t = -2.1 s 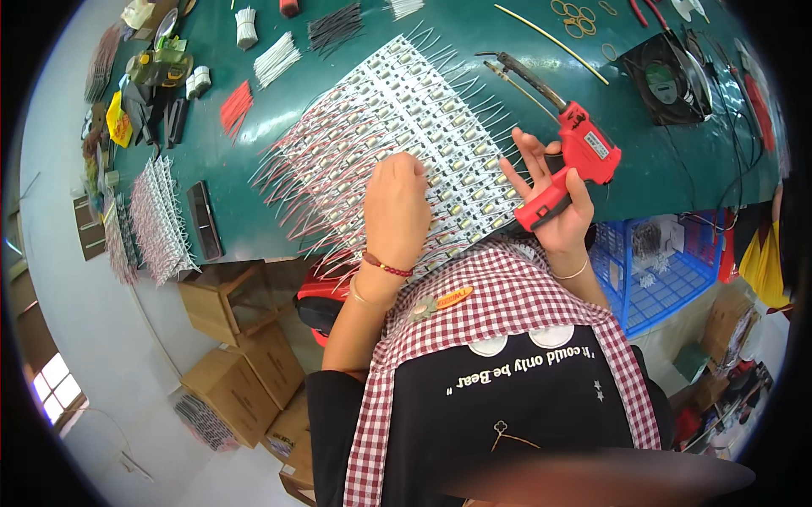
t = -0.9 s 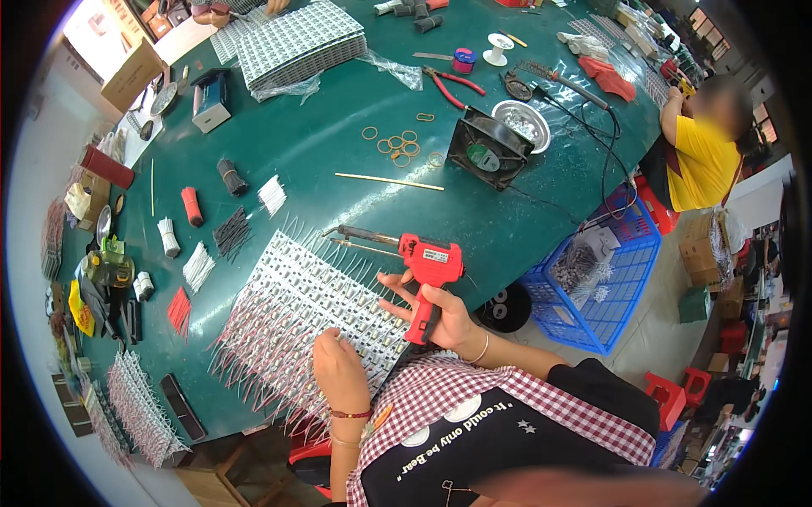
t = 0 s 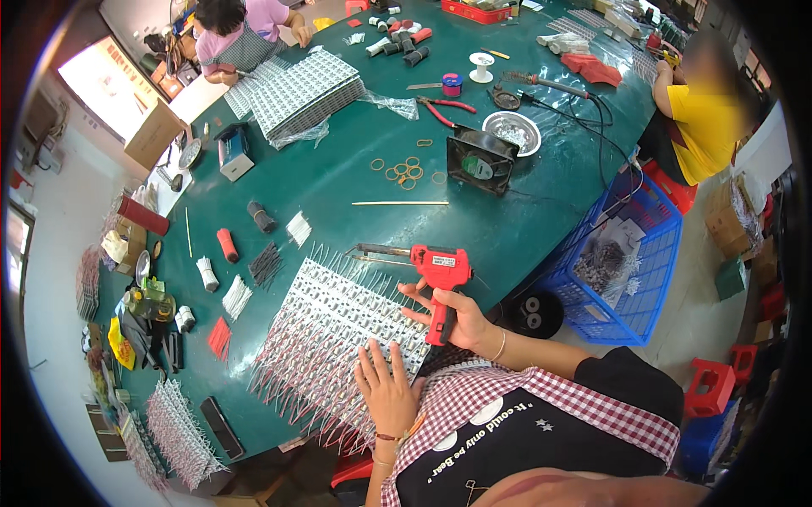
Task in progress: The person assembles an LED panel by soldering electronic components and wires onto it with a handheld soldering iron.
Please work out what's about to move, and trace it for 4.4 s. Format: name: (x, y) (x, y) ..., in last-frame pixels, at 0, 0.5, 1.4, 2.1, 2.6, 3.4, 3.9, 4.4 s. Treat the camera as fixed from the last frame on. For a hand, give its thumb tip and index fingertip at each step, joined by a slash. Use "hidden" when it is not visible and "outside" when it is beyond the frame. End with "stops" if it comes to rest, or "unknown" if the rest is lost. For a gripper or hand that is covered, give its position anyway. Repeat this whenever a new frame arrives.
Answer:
red soldering gun: (440, 270) (442, 269) hidden (456, 270) stops
left hand: (421, 380)/(391, 346) (410, 377)/(388, 343) (387, 337)/(383, 331) (391, 324)/(388, 327) (398, 331)/(391, 329) (383, 343)/(379, 344) (372, 347)/(368, 350) (371, 353)/(364, 358)

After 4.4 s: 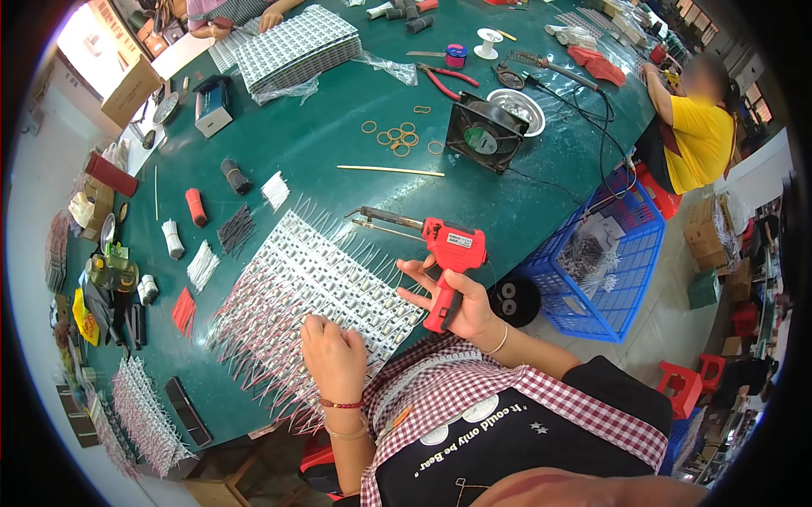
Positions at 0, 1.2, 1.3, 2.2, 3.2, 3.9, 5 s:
left hand: (350, 334)/(342, 340) (390, 329)/(385, 323) (389, 327)/(383, 322) (383, 322)/(379, 316) (386, 324)/(383, 322) (383, 331)/(382, 328) (372, 352)/(369, 354)

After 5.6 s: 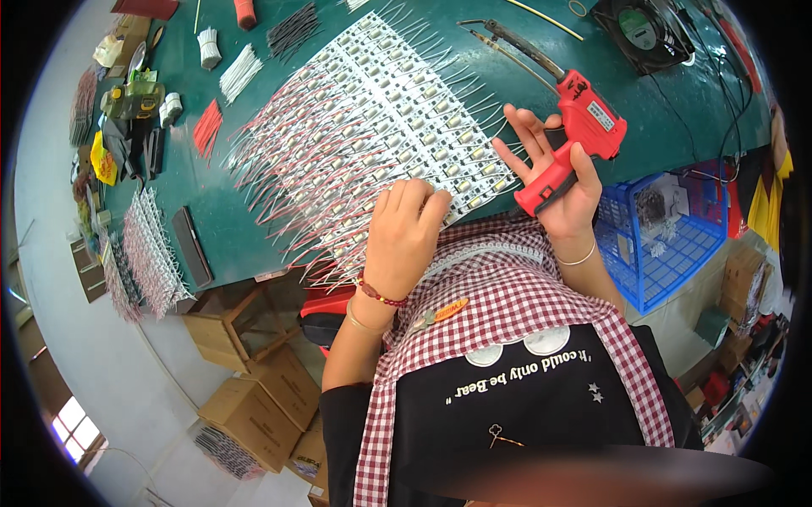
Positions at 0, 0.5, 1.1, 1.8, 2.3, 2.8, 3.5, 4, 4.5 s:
left hand: (438, 210)/(444, 201) (436, 223)/(436, 213) (436, 205)/(434, 192) (462, 173)/(456, 169) (458, 174)/(454, 167) (440, 185)/(442, 178) (417, 211)/(434, 195) (474, 202)/(467, 197) (478, 190)/(471, 190)
right hand: (581, 145)/(554, 121) (579, 146)/(553, 124) (580, 146)/(552, 124) (566, 151)/(542, 130) stops

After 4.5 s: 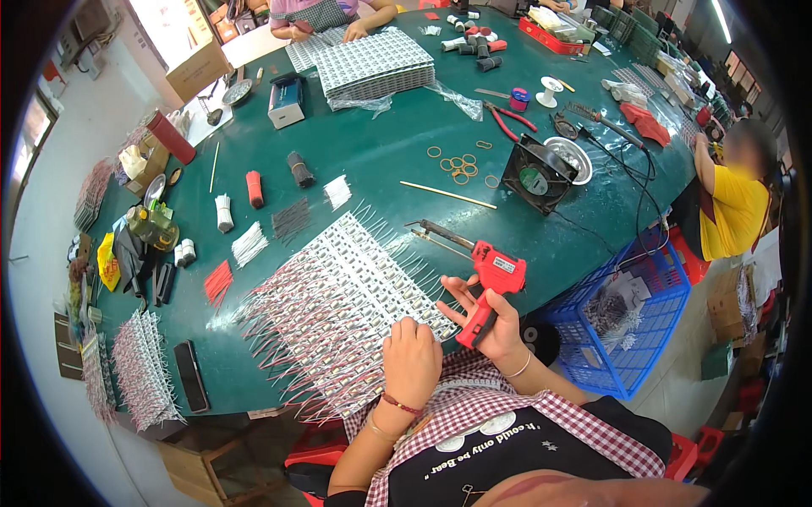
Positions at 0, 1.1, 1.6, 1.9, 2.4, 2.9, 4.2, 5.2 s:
left hand: (434, 341)/(428, 341) (431, 341)/(425, 341) (446, 343)/(438, 341) (436, 341)/(432, 342) (408, 343)/(405, 342) (436, 348)/(435, 343) (427, 364)/(424, 355) (389, 371)/(384, 373)

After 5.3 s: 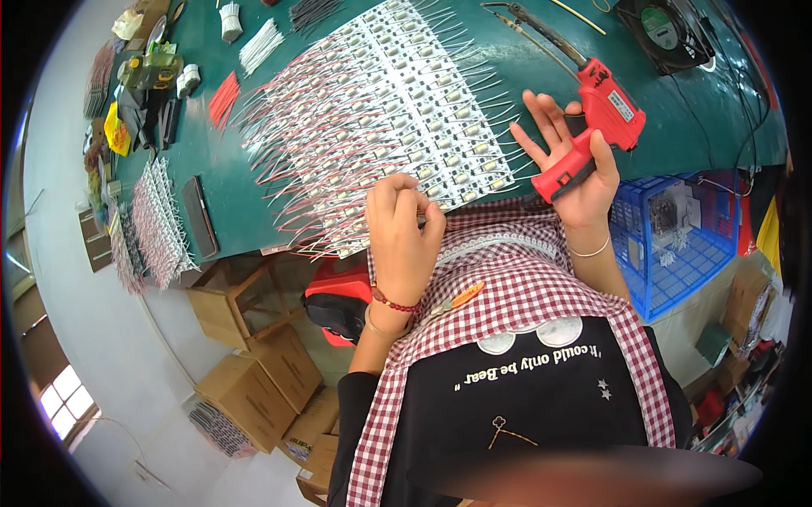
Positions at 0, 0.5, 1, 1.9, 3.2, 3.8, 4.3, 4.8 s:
red soldering gun: (608, 108) (609, 108) (607, 108) (613, 81) hidden (585, 91) (593, 95) (600, 99)
white LED panel with red and white wires: (386, 122) (386, 122) (378, 119) (405, 147) (433, 159) stops
small bunch of short black wires: hidden hidden hidden hidden hidden outside outside (336, 6)
left hand: (428, 206)/(421, 208) (424, 220)/(421, 225) (444, 210)/(443, 172) (411, 102)/(384, 54) (347, 19)/(341, 14) outside (352, 2)/(355, 3) (341, 7)/outside
right hand: (601, 133)/(573, 107) (602, 131)/(575, 108) (599, 131)/(575, 109) (614, 105)/(587, 84) unknown

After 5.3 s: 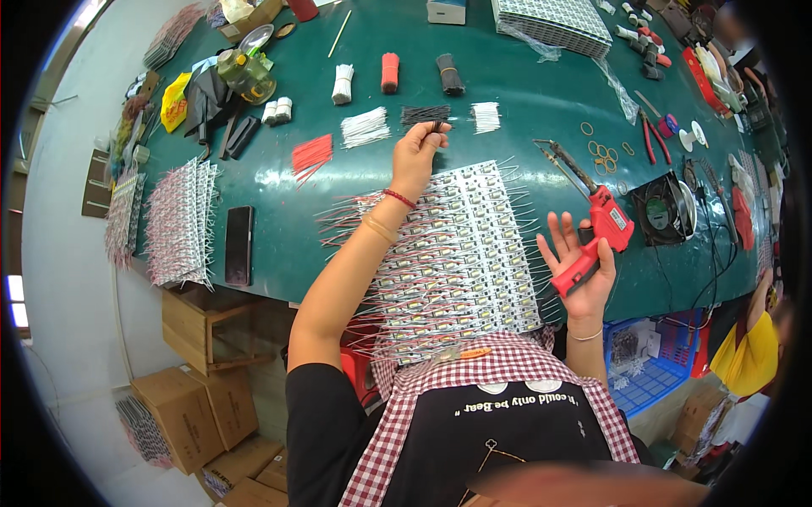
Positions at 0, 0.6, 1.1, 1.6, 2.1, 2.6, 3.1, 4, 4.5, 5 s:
red soldering gun: (608, 222) (603, 177) (588, 187) (580, 200) (560, 197) (597, 187) (575, 192) (552, 197) (550, 200) (543, 203)
small bunch of short black wires: (436, 127) (515, 193) (525, 215) (527, 214) (528, 218) (529, 221) (530, 225) (524, 223) (524, 227) (515, 231)
left hand: (437, 134)/(446, 126) (509, 200)/(515, 195) (522, 218)/(527, 222) (524, 217)/(526, 218) (521, 223)/(521, 222) (525, 224)/(530, 231) (521, 228)/(524, 231) (523, 229)/(519, 228) (517, 229)/(517, 229) (510, 234)/(505, 233)
right hand: (605, 241)/(588, 225) (583, 198)/(577, 179) (553, 215)/(556, 192) (546, 225)/(556, 210) (534, 224)/(548, 198) (556, 210)/(565, 190) (545, 222)/(548, 198) (534, 227)/(544, 210) (534, 231)/(542, 210) (525, 233)/(537, 214)

